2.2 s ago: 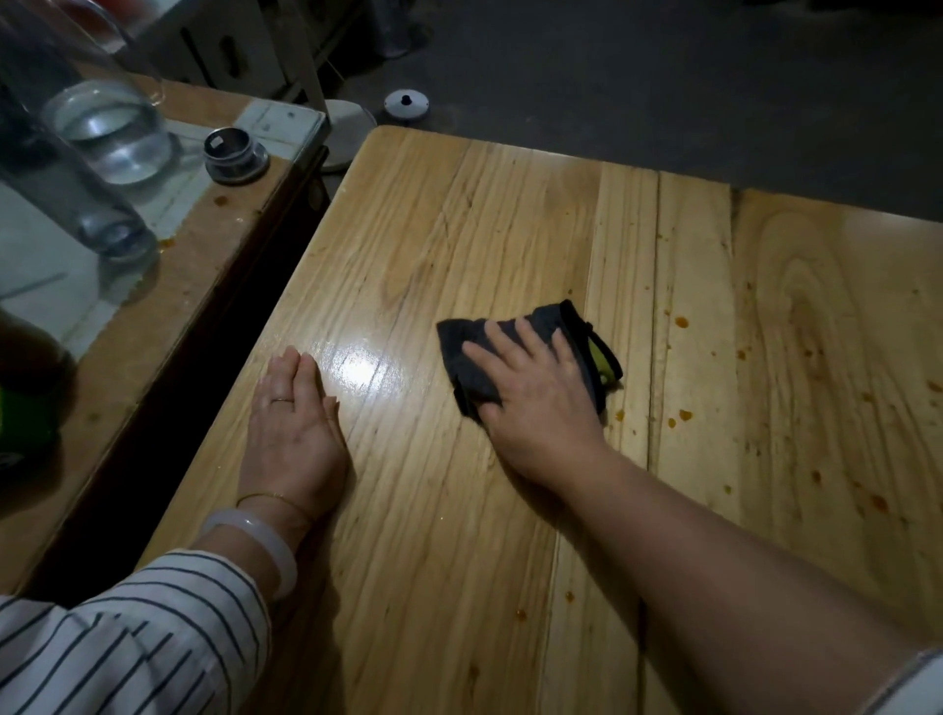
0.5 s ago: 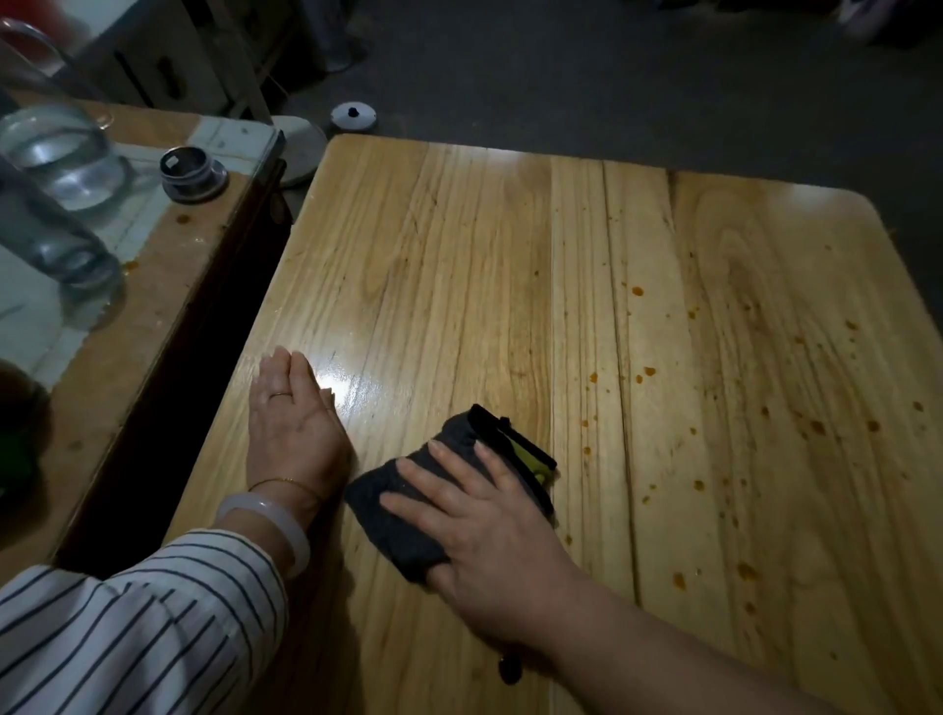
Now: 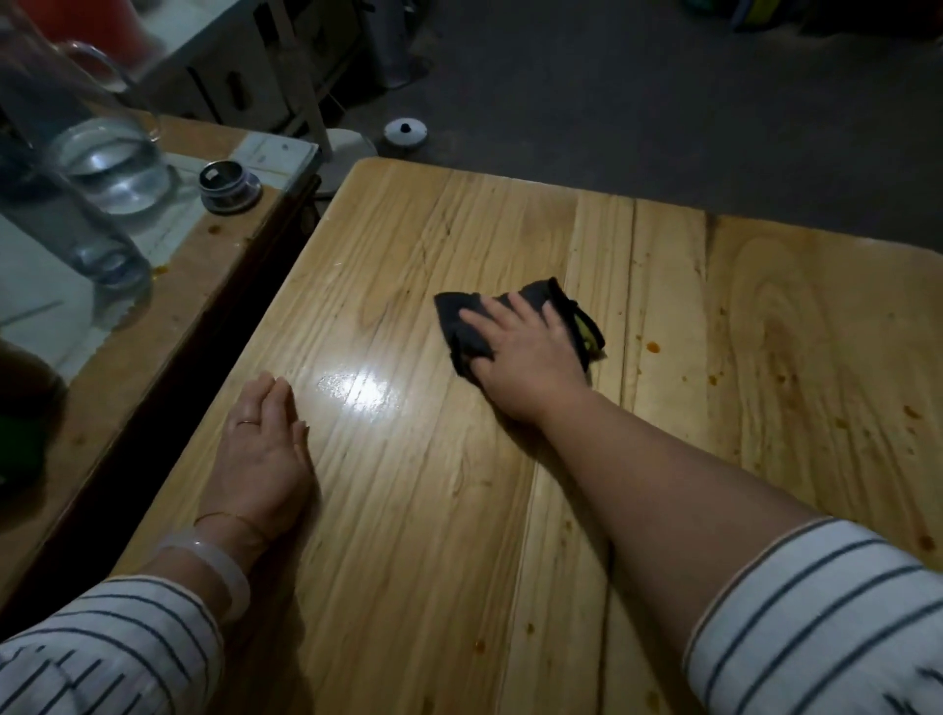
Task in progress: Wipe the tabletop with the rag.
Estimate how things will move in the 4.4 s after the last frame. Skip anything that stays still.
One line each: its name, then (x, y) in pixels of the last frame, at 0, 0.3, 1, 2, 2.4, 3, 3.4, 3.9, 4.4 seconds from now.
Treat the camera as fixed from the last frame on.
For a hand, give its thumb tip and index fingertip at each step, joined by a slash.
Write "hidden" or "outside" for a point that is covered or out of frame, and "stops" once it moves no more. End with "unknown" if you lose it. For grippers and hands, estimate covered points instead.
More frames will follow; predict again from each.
dark gray and yellow rag: (513, 330) (574, 375) (541, 302) (571, 490) (592, 355) (578, 444) (582, 370) (656, 268) (576, 283)
left hand: (300, 420)/(278, 380) (398, 391)/(385, 347) (427, 395)/(429, 341) (442, 400)/(431, 354) (431, 396)/(430, 348) (439, 396)/(431, 349) (433, 390)/(431, 347) (428, 397)/(431, 342) (427, 393)/(429, 337)
right hand: (471, 350)/(464, 301) (518, 394)/(519, 331) (503, 322)/(487, 275) (535, 541)/(500, 464) (558, 379)/(537, 325) (529, 488)/(515, 411) (539, 395)/(525, 334) (604, 263)/(635, 225) (529, 295)/(520, 251)

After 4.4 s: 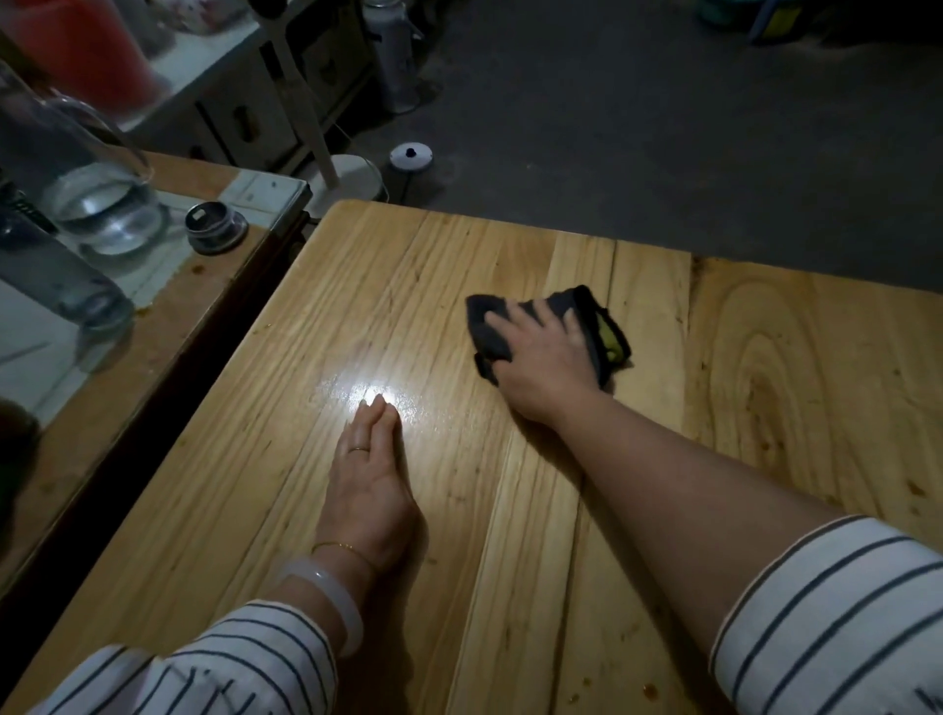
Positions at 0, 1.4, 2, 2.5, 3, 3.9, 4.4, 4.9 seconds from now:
dark gray and yellow rag: (545, 338) (513, 508) (546, 526) (559, 528) (560, 492) (512, 532) (546, 545) (550, 462)
left hand: (380, 457)/(386, 396) (478, 446)/(495, 420) (465, 431)/(486, 416) (563, 396)/(617, 450) (454, 476)/(505, 454) (486, 451)/(481, 379) (471, 468)/(461, 414) (478, 489)/(477, 467)
right hand: (494, 351)/(487, 302) (581, 426)/(573, 413) (638, 419)/(554, 463) (564, 437)/(543, 424) (596, 338)/(594, 325) (493, 505)/(506, 421) (520, 514)/(530, 421) (532, 448)/(530, 388)

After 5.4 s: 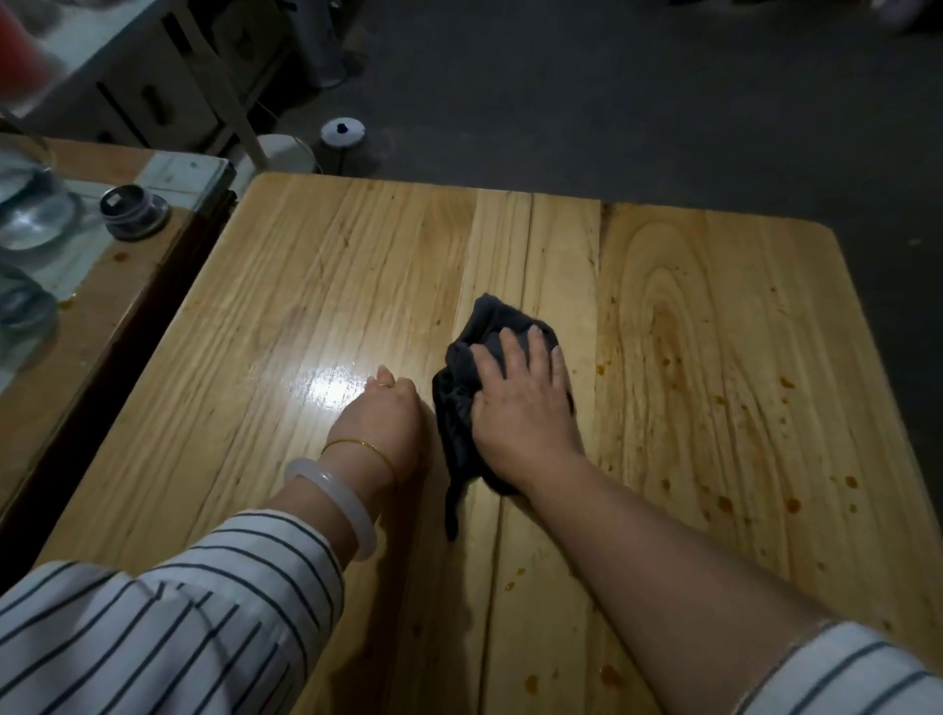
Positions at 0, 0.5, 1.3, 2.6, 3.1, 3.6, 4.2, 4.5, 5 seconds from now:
dark gray and yellow rag: (498, 392) (514, 422) (548, 458) (623, 430) (636, 341) (658, 421) (608, 347) (657, 317) (693, 406)
left hand: (407, 437)/(402, 402) (411, 433)/(415, 390) (416, 438)/(415, 386) (518, 380)/(508, 332) (511, 386)/(508, 332) (508, 381)/(507, 333) (521, 394)/(497, 354) (497, 411)/(486, 387) (513, 375)/(505, 341)
right hand: (476, 384)/(479, 332) (497, 417)/(500, 359) (515, 459)/(530, 391) (603, 436)/(590, 373) (627, 335)/(631, 287) (633, 412)/(652, 354) (587, 338)/(589, 290) (645, 305)/(654, 261) (669, 392)/(682, 338)

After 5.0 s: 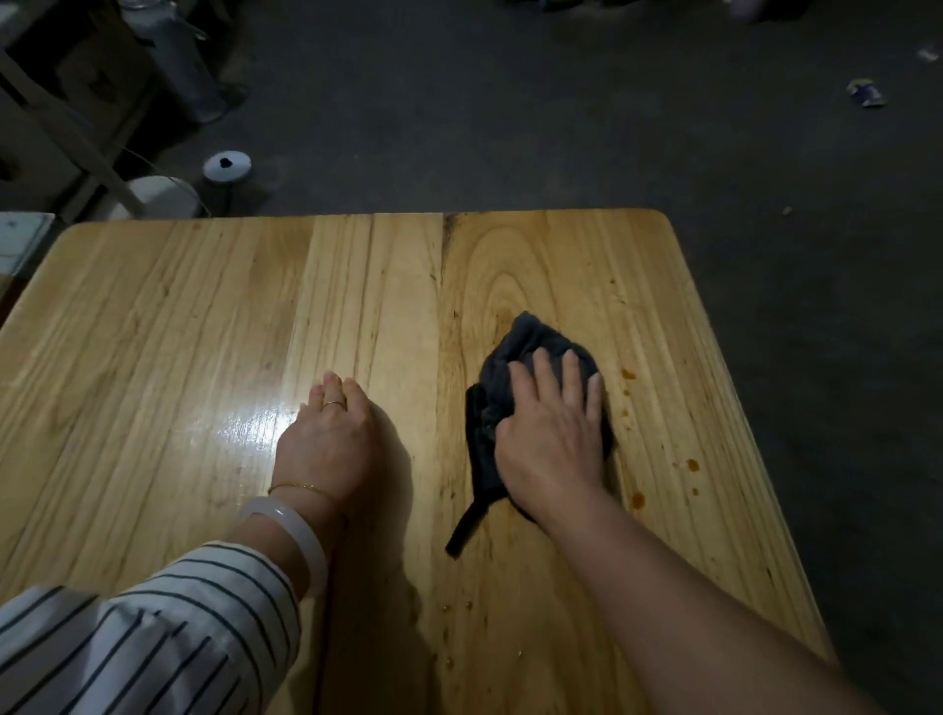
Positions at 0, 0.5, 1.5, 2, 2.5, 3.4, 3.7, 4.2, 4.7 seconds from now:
dark gray and yellow rag: (535, 413) (479, 344) (568, 438) (562, 391) (640, 373) (579, 467) (636, 449) (610, 554) (495, 478)
left hand: (349, 411)/(344, 374) (351, 407)/(347, 382) (351, 412)/(344, 399) (351, 411)/(344, 404) (349, 410)/(349, 403) (343, 464)/(370, 413) (341, 515)/(378, 447) (338, 510)/(380, 439) (344, 510)/(380, 438)
right hand: (508, 403)/(518, 344) (452, 332)/(452, 285) (536, 424)/(558, 365) (538, 381)/(544, 326) (623, 358)/(642, 312) (564, 454)/(557, 391) (621, 436)/(633, 379) (586, 538)/(607, 468) (468, 471)/(455, 404)

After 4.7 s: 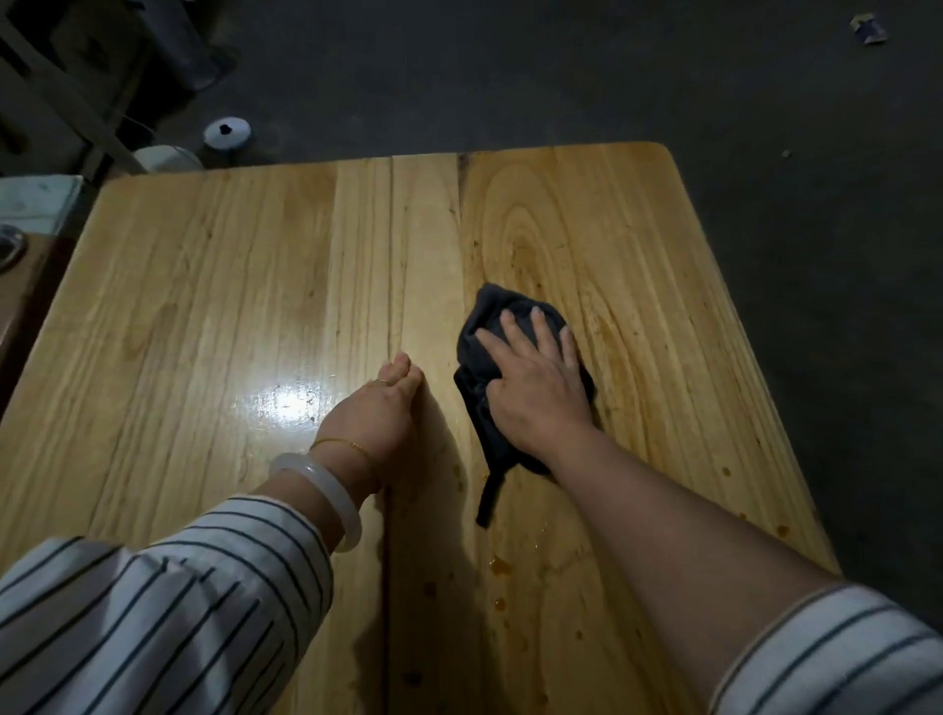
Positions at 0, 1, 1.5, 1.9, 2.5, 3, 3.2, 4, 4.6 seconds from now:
dark gray and yellow rag: (520, 379) (501, 462) (465, 387) (443, 479) (439, 488) (342, 578) (313, 633) (271, 664) (308, 575)
left hand: (392, 408)/(417, 350) (337, 455)/(340, 449) (350, 480)/(337, 462) (350, 477)/(335, 461) (169, 589)/(173, 577) (123, 673)/(119, 660) (93, 712)/(86, 695) outside outside
right hand: (496, 373)/(481, 318) (506, 456)/(446, 448) (462, 380)/(408, 338) (437, 485)/(374, 470) (431, 490)/(378, 450) (327, 593)/(271, 563) (304, 651)/(245, 632) (269, 673)/(217, 658) (294, 580)/(263, 530)

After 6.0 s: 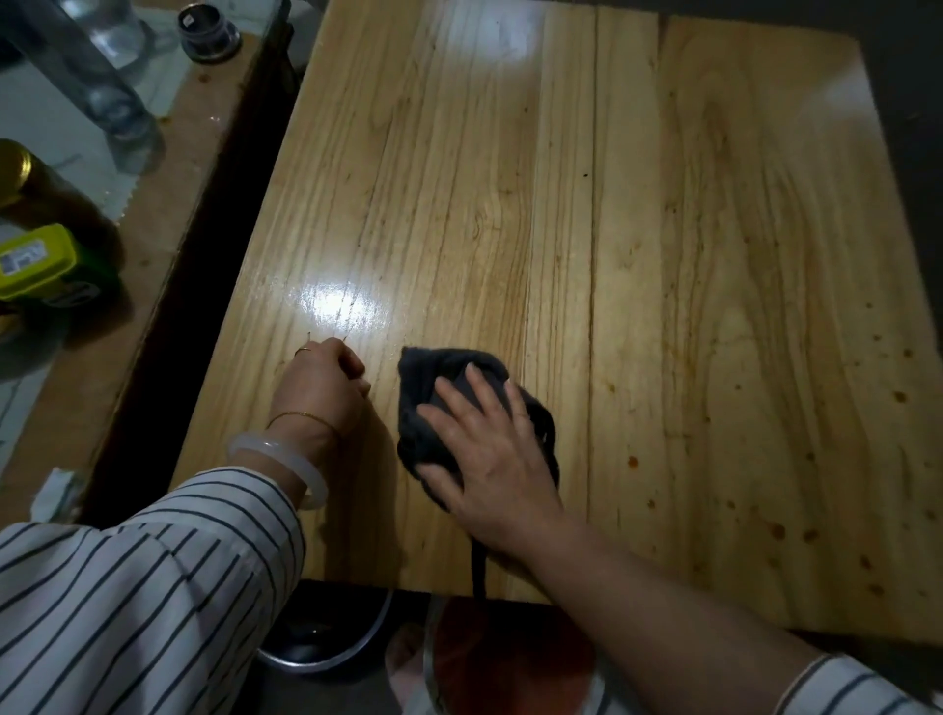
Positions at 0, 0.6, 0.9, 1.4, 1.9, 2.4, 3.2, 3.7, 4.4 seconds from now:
dark gray and yellow rag: (473, 427) (492, 431) (522, 352) (524, 459) (595, 364) (595, 425) (618, 402) (662, 412) (658, 399)
left hand: (360, 377)/(358, 368) (361, 373)/(362, 366) (362, 371)/(364, 365) (362, 374)/(363, 364) (375, 363)/(376, 351) (497, 379)/(484, 362) (554, 392)/(565, 350) (621, 313)/(621, 309) (727, 312)/(689, 318)
right hand: (423, 458)/(424, 402) (472, 460)/(455, 414) (492, 362)/(489, 314) (507, 498)/(484, 449) (574, 380)/(566, 335) (576, 427)/(550, 388) (727, 359)/(666, 347) (699, 308)/(650, 336) (631, 400)/(639, 349)

